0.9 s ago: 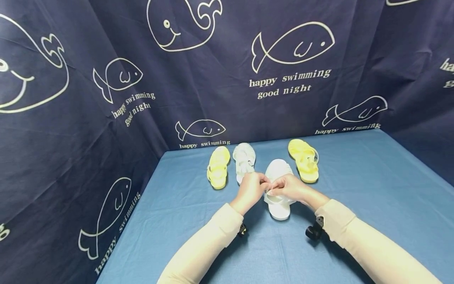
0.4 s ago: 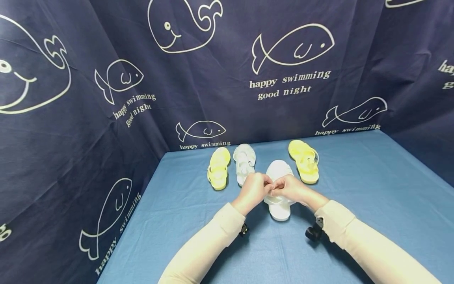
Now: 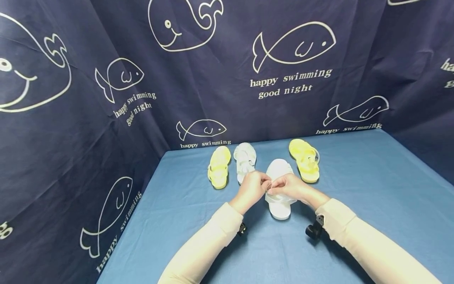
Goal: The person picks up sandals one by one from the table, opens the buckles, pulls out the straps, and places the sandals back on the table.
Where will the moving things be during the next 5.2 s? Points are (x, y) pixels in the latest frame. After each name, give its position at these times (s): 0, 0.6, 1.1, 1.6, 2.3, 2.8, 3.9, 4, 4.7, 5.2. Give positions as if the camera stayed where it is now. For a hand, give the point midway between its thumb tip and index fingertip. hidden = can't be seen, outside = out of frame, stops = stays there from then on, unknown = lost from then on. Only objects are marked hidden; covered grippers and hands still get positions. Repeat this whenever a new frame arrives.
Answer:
left hand: (275, 182) (267, 187) (271, 197) (273, 191) (275, 188) stops
right hand: (273, 192) (273, 191) (275, 190) (276, 187) (275, 185) (273, 187) (282, 184) (284, 183) (290, 182) (292, 181)

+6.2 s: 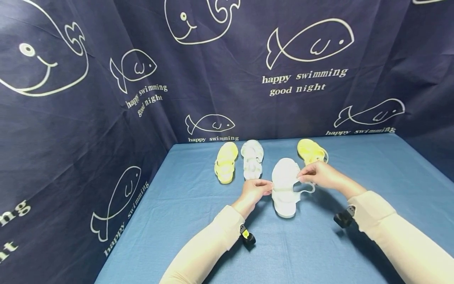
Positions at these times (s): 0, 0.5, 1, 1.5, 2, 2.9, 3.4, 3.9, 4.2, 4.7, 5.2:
right hand: (304, 179) (307, 176) (303, 168) (298, 162) (293, 163) (292, 168) (292, 167) (298, 167) (301, 172) (303, 178) (296, 189)

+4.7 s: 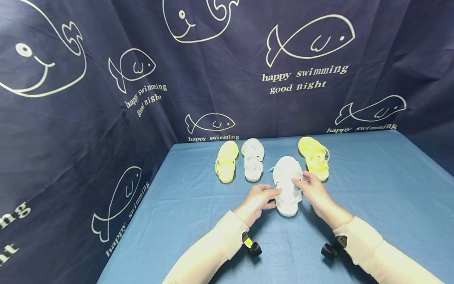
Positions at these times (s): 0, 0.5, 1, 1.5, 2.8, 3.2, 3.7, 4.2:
white sandal: (287, 187) (287, 186) (287, 186) (287, 186) (286, 174) (286, 173) (285, 171) (285, 167)
left hand: (281, 189) (282, 191) (283, 191) (284, 192) (287, 183) (286, 182) (286, 180) (286, 175)
right hand: (304, 176) (298, 187) (297, 195) (300, 196) (298, 183) (297, 181) (298, 179) (299, 174)

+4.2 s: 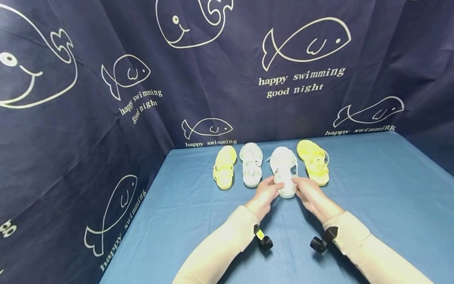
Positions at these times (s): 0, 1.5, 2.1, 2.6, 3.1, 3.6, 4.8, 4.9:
left hand: (285, 180) (285, 171) (284, 171) (284, 169) (281, 166) (279, 161) (250, 161) (248, 162)
right hand: (299, 179) (296, 170) (298, 169) (297, 167) (294, 162) (301, 153) (270, 159) (269, 160)

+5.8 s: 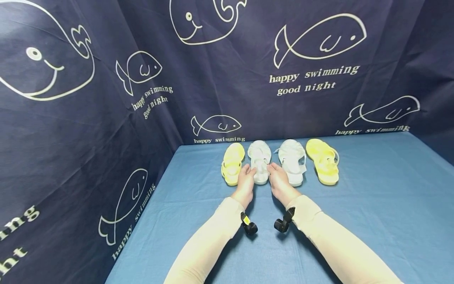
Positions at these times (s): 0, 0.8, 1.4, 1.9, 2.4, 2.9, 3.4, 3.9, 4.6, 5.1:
white sandal: (260, 162) (260, 163) (260, 165) (261, 169) (262, 173) (262, 177) (263, 182) (263, 183) (263, 187) (264, 188)
left hand: (256, 166) (259, 169) (260, 172) (261, 176) (262, 181) (263, 186) (264, 191) (264, 194) (264, 199) (264, 201)
right hand: (275, 165) (273, 167) (273, 170) (275, 174) (276, 179) (276, 184) (277, 189) (277, 192) (277, 196) (278, 198)

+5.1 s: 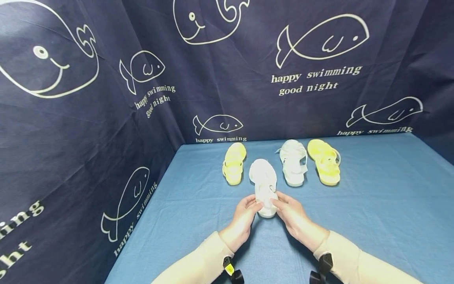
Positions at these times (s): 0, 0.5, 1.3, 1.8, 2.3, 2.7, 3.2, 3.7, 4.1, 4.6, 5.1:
left hand: (265, 200) (260, 187) (274, 177) (278, 187) (274, 192) stops

